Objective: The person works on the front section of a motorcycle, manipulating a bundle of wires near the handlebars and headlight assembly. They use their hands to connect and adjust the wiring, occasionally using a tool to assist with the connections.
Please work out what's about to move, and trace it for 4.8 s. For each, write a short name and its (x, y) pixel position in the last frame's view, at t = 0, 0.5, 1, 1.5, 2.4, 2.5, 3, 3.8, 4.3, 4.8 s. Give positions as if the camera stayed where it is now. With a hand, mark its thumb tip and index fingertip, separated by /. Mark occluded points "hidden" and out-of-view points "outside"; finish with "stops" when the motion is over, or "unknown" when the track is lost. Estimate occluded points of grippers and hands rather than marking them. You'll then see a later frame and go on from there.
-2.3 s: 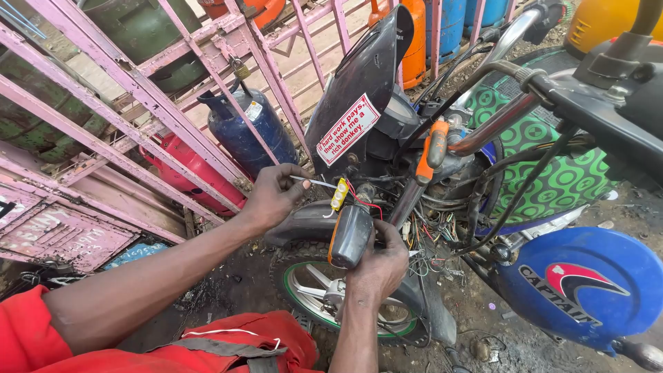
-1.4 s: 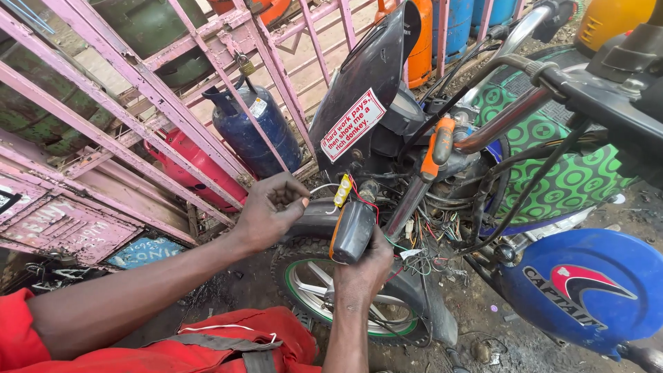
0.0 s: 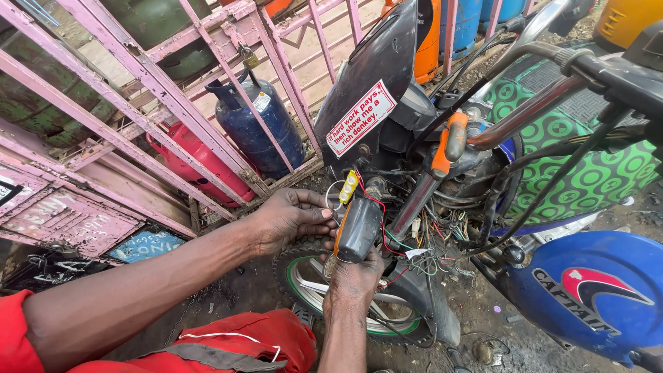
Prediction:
white cable tie: (328, 192) (329, 194) (336, 195) (342, 197) (337, 190) (339, 191) (342, 197) (339, 200) (350, 200) (351, 198)
roll of tape: (329, 266) (330, 268) (330, 268) (335, 270) (346, 279) (345, 281) (356, 297) hidden hidden hidden
left hand: (331, 215)/(331, 209) (332, 217)/(332, 211) (336, 219)/(335, 214) (349, 237)/(351, 230) (346, 213)/(348, 210) (346, 211)/(346, 208) (349, 211)/(354, 208) (345, 211)/(340, 187) (353, 198)/(350, 188) (354, 204)/(350, 182)
right hand: (341, 234)/(341, 230) (340, 228)/(343, 229) (333, 226)/(341, 228) (353, 230)/(350, 224) (350, 256)/(357, 236) (344, 257)/(352, 240) (360, 266)/(364, 261) (358, 231)/(353, 221) (360, 237)/(355, 240) (365, 239)/(359, 246)

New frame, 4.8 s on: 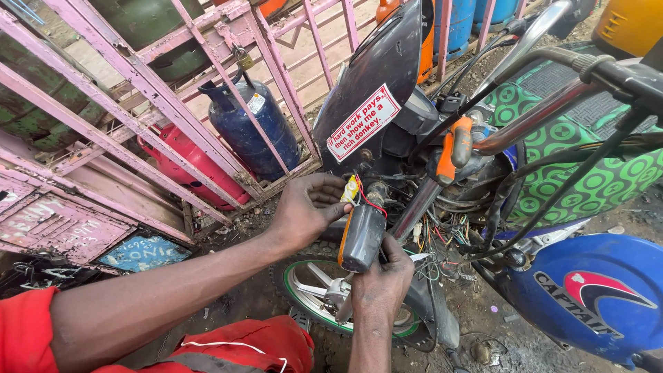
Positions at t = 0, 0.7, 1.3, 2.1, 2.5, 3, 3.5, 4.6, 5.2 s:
white cable tie: (352, 203) (360, 200) (348, 223) (354, 203) (381, 213) (355, 228) (340, 223) (362, 207) (365, 204)
black and amber turn signal: (360, 238) (364, 240) (367, 236) (370, 236) (366, 241) (377, 234) (371, 235) (379, 240) (371, 245)
roll of tape: hidden hidden hidden (358, 284) (351, 286) (342, 291) hidden (338, 268) hidden
right hand: (368, 245)/(361, 252) (388, 231)/(376, 227) (340, 247)/(325, 249) (364, 262)/(362, 249) (398, 228)/(387, 233) (354, 252)/(337, 256) (324, 247)/(306, 253) (344, 229)/(352, 228) (374, 239)/(376, 225)

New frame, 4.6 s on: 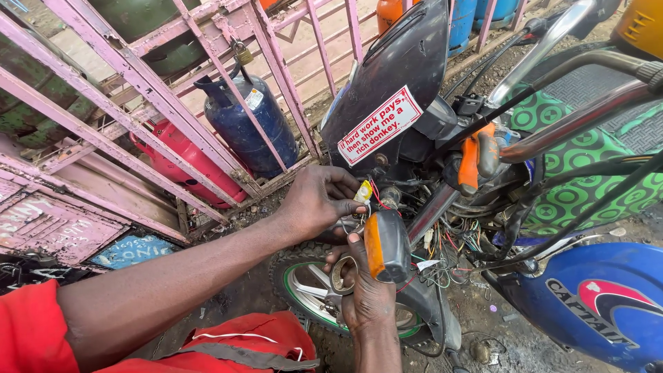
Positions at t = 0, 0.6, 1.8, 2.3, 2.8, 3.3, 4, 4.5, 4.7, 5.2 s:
white cable tie: (369, 210) (371, 208) (351, 219) (344, 216) (354, 242) (359, 245) (361, 243) (354, 241) (350, 237) (357, 229)
left hand: (370, 212)/(361, 194) (372, 213)/(362, 196) (368, 211)/(363, 203) (363, 206)/(361, 202) (350, 198)/(350, 202) (364, 221)/(363, 220) (366, 205)/(363, 193) (367, 198)/(363, 197) (375, 194)/(365, 183) (368, 184)/(358, 181)
right hand: (351, 234)/(358, 233) (380, 244)/(382, 229) (345, 228)/(333, 223) (330, 234)/(332, 213) (377, 274)/(369, 278) (419, 242)/(412, 229) (387, 226)/(396, 216) (410, 238)/(397, 233) (410, 240)/(396, 239) (405, 250)/(388, 253)

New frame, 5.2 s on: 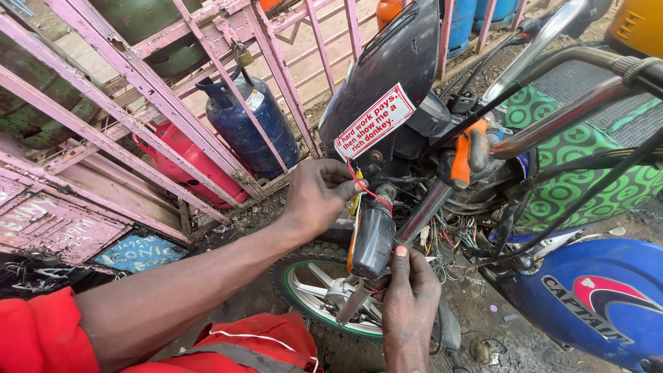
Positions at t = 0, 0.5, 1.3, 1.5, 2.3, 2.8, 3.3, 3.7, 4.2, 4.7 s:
white cable tie: (355, 228) (360, 230) (337, 232) (340, 236) (337, 222) (320, 240) (326, 219) (333, 227) (344, 208) (339, 213)
roll of tape: hidden hidden (346, 297) (335, 294) (319, 294) hidden hidden hidden hidden hidden
left hand: (366, 183)/(356, 180) (360, 212)/(360, 189) (360, 201)/(353, 196) (356, 203)/(358, 194) (356, 193)/(355, 191) (353, 207)/(352, 194) (352, 201)/(352, 195) (357, 208)/(353, 194) (351, 216)/(350, 197) (327, 211)/(345, 212)
right hand: (403, 249)/(386, 252) (399, 247)/(380, 267) (339, 253)/(339, 242) (341, 246)/(330, 239) (327, 242)/(324, 238) (320, 241)/(318, 239) (328, 233)/(325, 231) (339, 246)/(333, 242) (417, 261)/(431, 255) (395, 218)/(388, 205)

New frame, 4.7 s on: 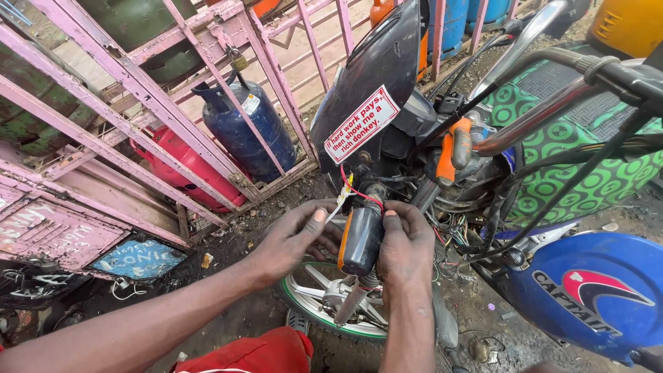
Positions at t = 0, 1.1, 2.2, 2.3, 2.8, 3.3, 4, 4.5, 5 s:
white cable tie: (334, 212) hidden (320, 232) stops
orange and gray handled pliers: (454, 150) (454, 150) (454, 150) (454, 150) (454, 150) (429, 161) stops
left hand: (322, 211)/(340, 212) (364, 223)/(393, 190) (364, 194)/(391, 187) (360, 192)/(386, 190) (336, 200)/(332, 213) (332, 208)/(336, 222) (363, 195)/(386, 194) (376, 222)/(392, 199) (361, 229)/(389, 201)
right hand: (389, 216)/(383, 204) (441, 207)/(450, 216) (389, 232)/(409, 238) (406, 214)/(422, 223) (421, 196)/(408, 213) (420, 220)/(413, 205) (427, 247)/(404, 254) (442, 242)/(436, 224) (441, 284)/(434, 270)

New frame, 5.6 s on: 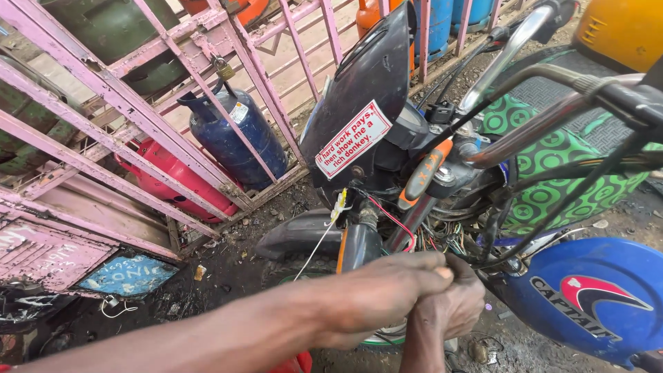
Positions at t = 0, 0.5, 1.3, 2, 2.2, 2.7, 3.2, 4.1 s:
left hand: (449, 281)/(451, 265) (438, 261)/(439, 260) (446, 245)/(440, 254) (446, 239)/(447, 252) (447, 234)/(451, 248) (451, 235)/(446, 253) (450, 235)/(449, 252) (432, 259)/(437, 260)
right hand: (446, 268)/(445, 255) (448, 258)/(444, 257) (445, 258)/(444, 256) (450, 258)/(451, 255) (447, 261)/(451, 252) (445, 254)/(451, 255) (445, 253)/(448, 254) (439, 288)/(452, 264)

